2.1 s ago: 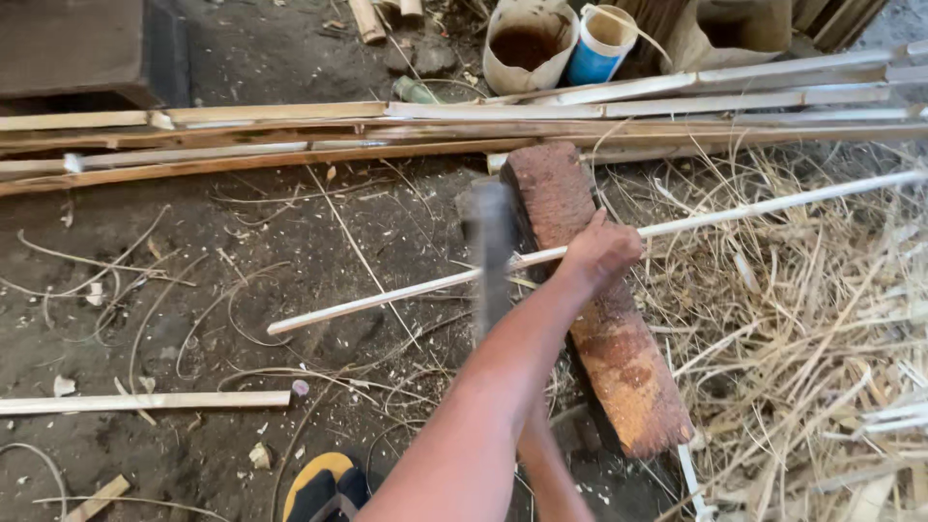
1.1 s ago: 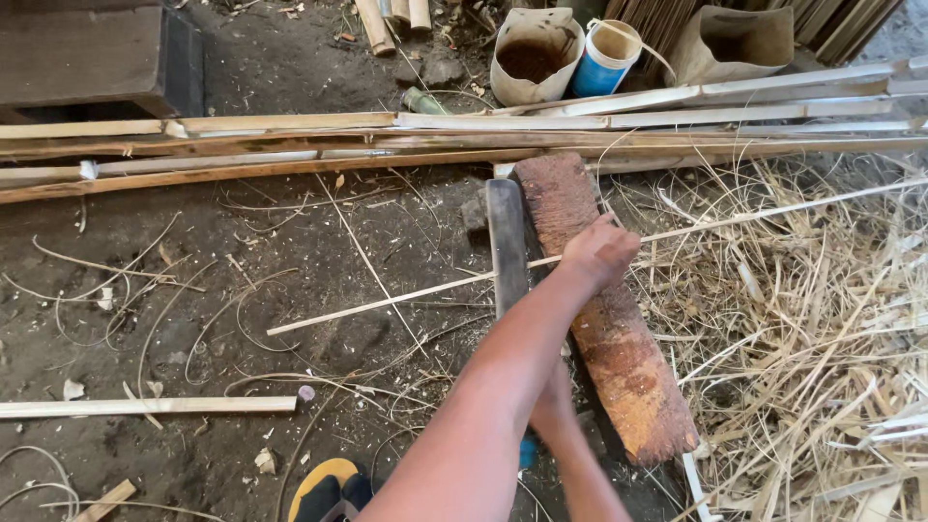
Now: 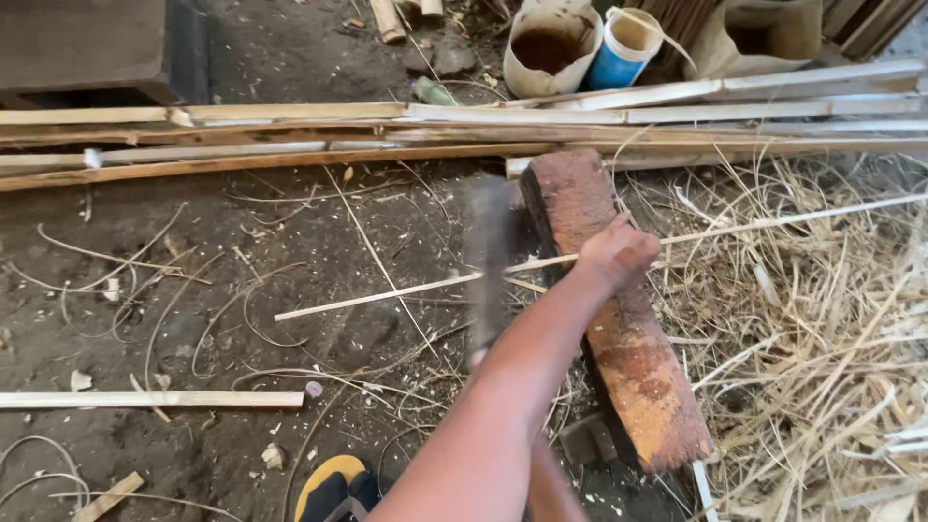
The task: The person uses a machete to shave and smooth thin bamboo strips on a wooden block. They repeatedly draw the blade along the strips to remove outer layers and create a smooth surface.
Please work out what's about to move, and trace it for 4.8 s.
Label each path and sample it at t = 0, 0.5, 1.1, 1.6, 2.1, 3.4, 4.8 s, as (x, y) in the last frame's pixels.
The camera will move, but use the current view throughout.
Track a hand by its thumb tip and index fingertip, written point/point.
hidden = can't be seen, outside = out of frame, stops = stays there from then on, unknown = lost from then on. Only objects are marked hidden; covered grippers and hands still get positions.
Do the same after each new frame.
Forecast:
machete: (487, 290) (270, 361) (527, 343) (660, 454) (564, 491) (621, 454) (577, 435)
long thin bamboo strip: (609, 251) (562, 262) (652, 276) (840, 341) (844, 392) (743, 376) (639, 386)
left hand: (627, 256)/(635, 261) (626, 255)/(626, 266) (479, 286)/(480, 244) (489, 405)/(471, 397) (512, 445)/(491, 454) (436, 444)/(420, 442) (453, 443)/(426, 435)
right hand: (476, 351)/(487, 352) (295, 415)/(317, 409) (534, 428)/(552, 405) outside outside outside outside

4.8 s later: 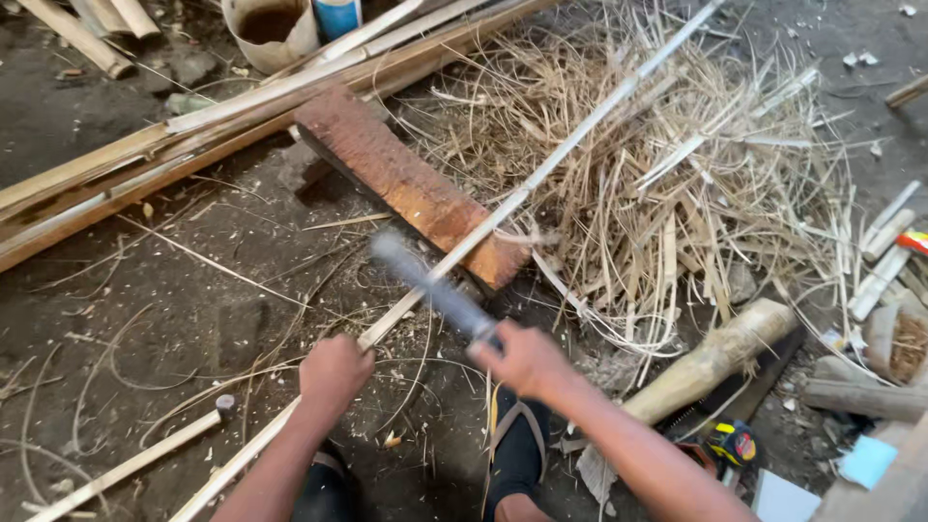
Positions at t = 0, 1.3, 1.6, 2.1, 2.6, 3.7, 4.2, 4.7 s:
machete: (442, 296) (515, 235) (454, 296) (562, 238) (542, 246) (477, 273) (467, 277) (550, 248)
long thin bamboo strip: (471, 241) (454, 239) (462, 248) (457, 261) (454, 260) (454, 254) (441, 258) (460, 270)
left hand: (361, 366)/(338, 377) (304, 350)/(282, 356) (364, 311)/(356, 329) (284, 382)/(264, 371) (342, 341)/(337, 347) (386, 308)/(371, 318) (339, 352)/(332, 361) (310, 369)/(295, 375)
right hand: (479, 351)/(499, 341) (523, 291)/(547, 294) (511, 313)/(533, 309) (563, 285)/(579, 290) (542, 302)/(562, 313) (510, 326)/(533, 326) (490, 334)/(519, 330) (559, 278)/(576, 286)

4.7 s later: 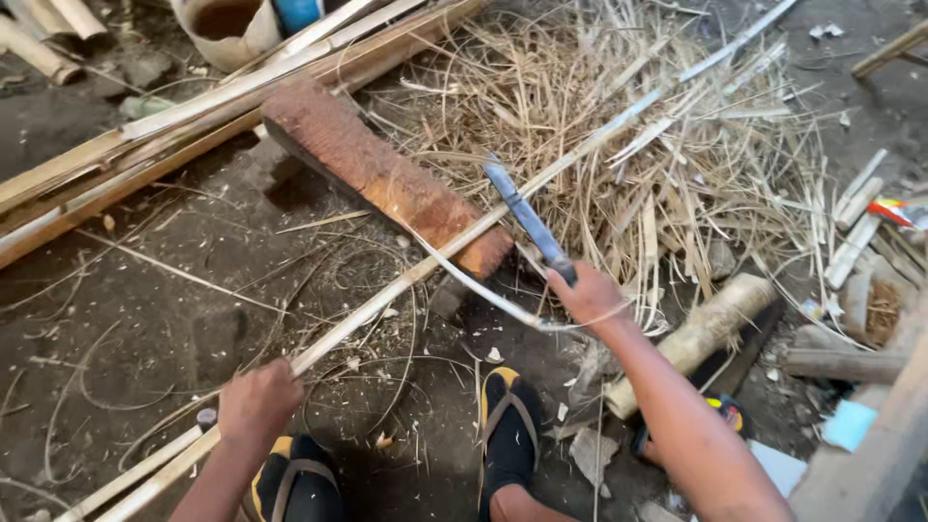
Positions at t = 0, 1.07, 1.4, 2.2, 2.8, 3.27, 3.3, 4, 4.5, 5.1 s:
machete: (534, 229) (481, 253) (470, 252) (445, 283) (435, 297) (433, 281) (475, 225) (477, 246) (428, 298) (494, 230)
long thin bamboo strip: (442, 255) (425, 246) (436, 247) (431, 255) (433, 253) (418, 246) (411, 240) (412, 246) (417, 261) (397, 253)
left hand: (291, 364)/(276, 371) (286, 358)/(264, 361) (362, 310)/(354, 318) (305, 351)/(293, 358) (365, 314)/(356, 309) (274, 361)/(267, 357) (262, 366)/(256, 361) (315, 336)/(310, 338) (319, 342)/(310, 353) (252, 380)/(243, 382)
right hand: (544, 260)/(561, 268) (508, 301)/(535, 287) (490, 313)/(510, 318) (483, 321)/(505, 311) (482, 337)/(508, 321) (492, 311)/(511, 298) (505, 294)/(521, 283) (497, 306)/(522, 306) (475, 336)/(497, 316) (514, 294)/(531, 291)

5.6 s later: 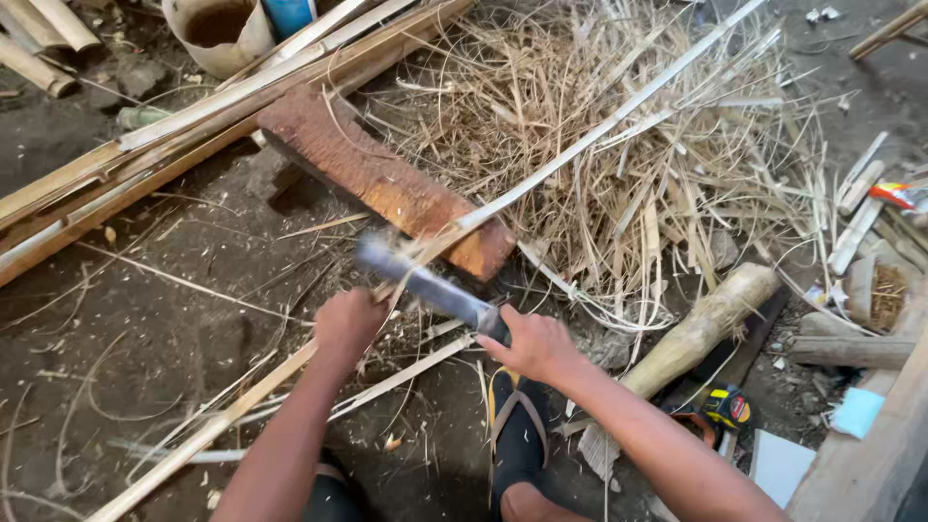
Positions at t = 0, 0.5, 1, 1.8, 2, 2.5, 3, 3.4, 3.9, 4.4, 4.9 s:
machete: (442, 293) (502, 222) (450, 295) (506, 235) (442, 305) (473, 256) (451, 292) (495, 247) (439, 328) (518, 223) (544, 216)
long thin bamboo strip: (420, 254) (382, 256) (400, 280) (367, 285) (381, 301) (380, 284) (360, 305) (366, 302) (367, 315) (346, 315) (335, 321)
left hand: (373, 305)/(370, 308) (271, 361)/(254, 368) (368, 299)/(355, 309) (287, 345)/(280, 360) (292, 360)/(287, 367) (360, 308)/(351, 308) (289, 365)/(277, 371) (343, 338)/(329, 341) (323, 346)/(316, 353) (293, 380)/(278, 384) (284, 373)/(268, 383)
right hand: (496, 321)/(521, 314) (524, 286)/(545, 297) (508, 316)/(523, 310) (522, 298)/(551, 289) (486, 341)/(510, 324) (497, 315)/(518, 311) (498, 330)/(519, 315) (515, 309)/(530, 306) (495, 335)/(516, 311) (522, 304)/(539, 293) (544, 279)/(565, 281)

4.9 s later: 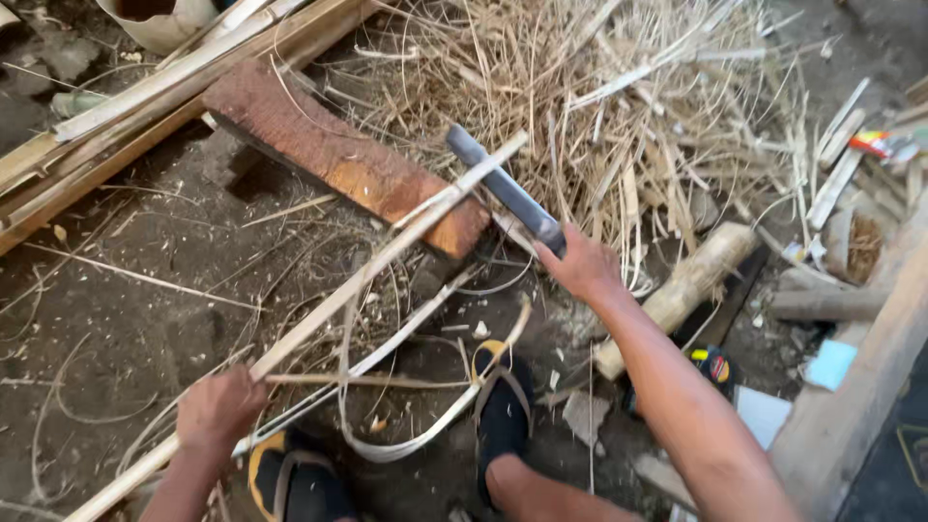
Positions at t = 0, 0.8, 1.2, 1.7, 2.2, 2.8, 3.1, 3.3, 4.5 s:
machete: (515, 199) (498, 231) (422, 246) (553, 204) (507, 229) (476, 239) (497, 214) (528, 208) (535, 223)
long thin bamboo strip: (312, 322) (235, 293) (235, 293) (235, 293) (235, 293) (235, 293) (235, 293) (235, 293) (380, 236)
bunch of bamboo shavings: (399, 336) (399, 336) (349, 399) (408, 229) (417, 227) (405, 259) (426, 268) (440, 281) hidden
left hand: (263, 379)/(248, 390) (310, 296)/(295, 293) (410, 447)/(369, 381) (387, 249)/(399, 227) (465, 256)/(398, 194) (422, 249)/(418, 250) (427, 253)/(425, 259) (445, 213)/(443, 226) (422, 199)/(426, 170)
right hand: (518, 264)/(541, 264) (511, 279)/(519, 304) (453, 311)/(468, 322) (541, 269)/(537, 277) (510, 297)/(518, 288) (506, 290)/(516, 292) (520, 293)/(528, 299) (541, 267)/(543, 281) (537, 266)/(536, 282)

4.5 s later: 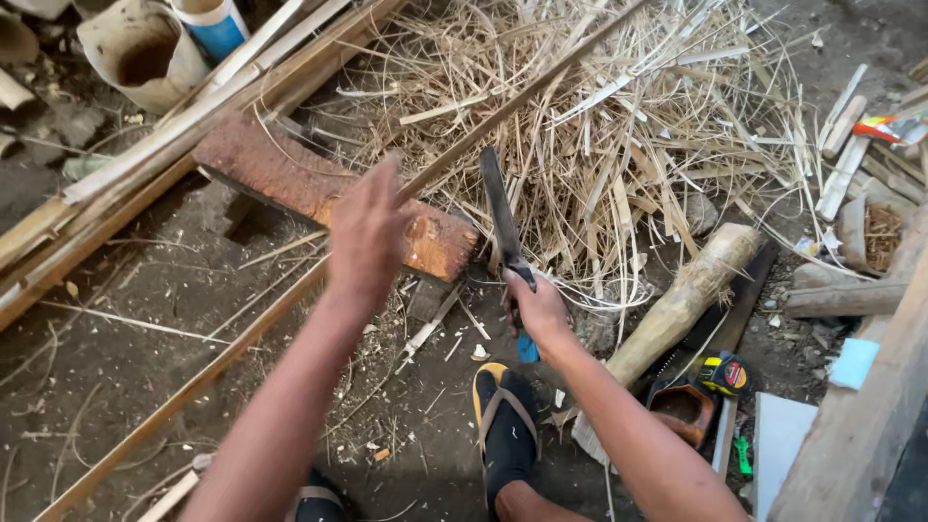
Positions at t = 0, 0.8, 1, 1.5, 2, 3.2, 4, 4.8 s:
machete: (505, 232) (446, 213) (446, 229) (410, 242) (392, 265) (358, 302) (454, 193) (341, 322)
long thin bamboo strip: (341, 254) (327, 250) (322, 268) (322, 258) (423, 181) (415, 175) (403, 203) (425, 148)
left hand: (380, 215)/(380, 186) (364, 266)/(342, 225) (232, 374)/(188, 345) (355, 303)/(312, 246) (271, 342)/(278, 335) (240, 401)/(236, 415) (173, 470)/(163, 492) (249, 381)/(241, 404)
right hand: (508, 275)/(509, 291) (461, 270)/(466, 281) (461, 286)/(468, 295) (438, 305)/(462, 282) (436, 326)/(455, 291) (404, 350)/(435, 330) (474, 252)/(495, 243) (386, 345)/(415, 323)

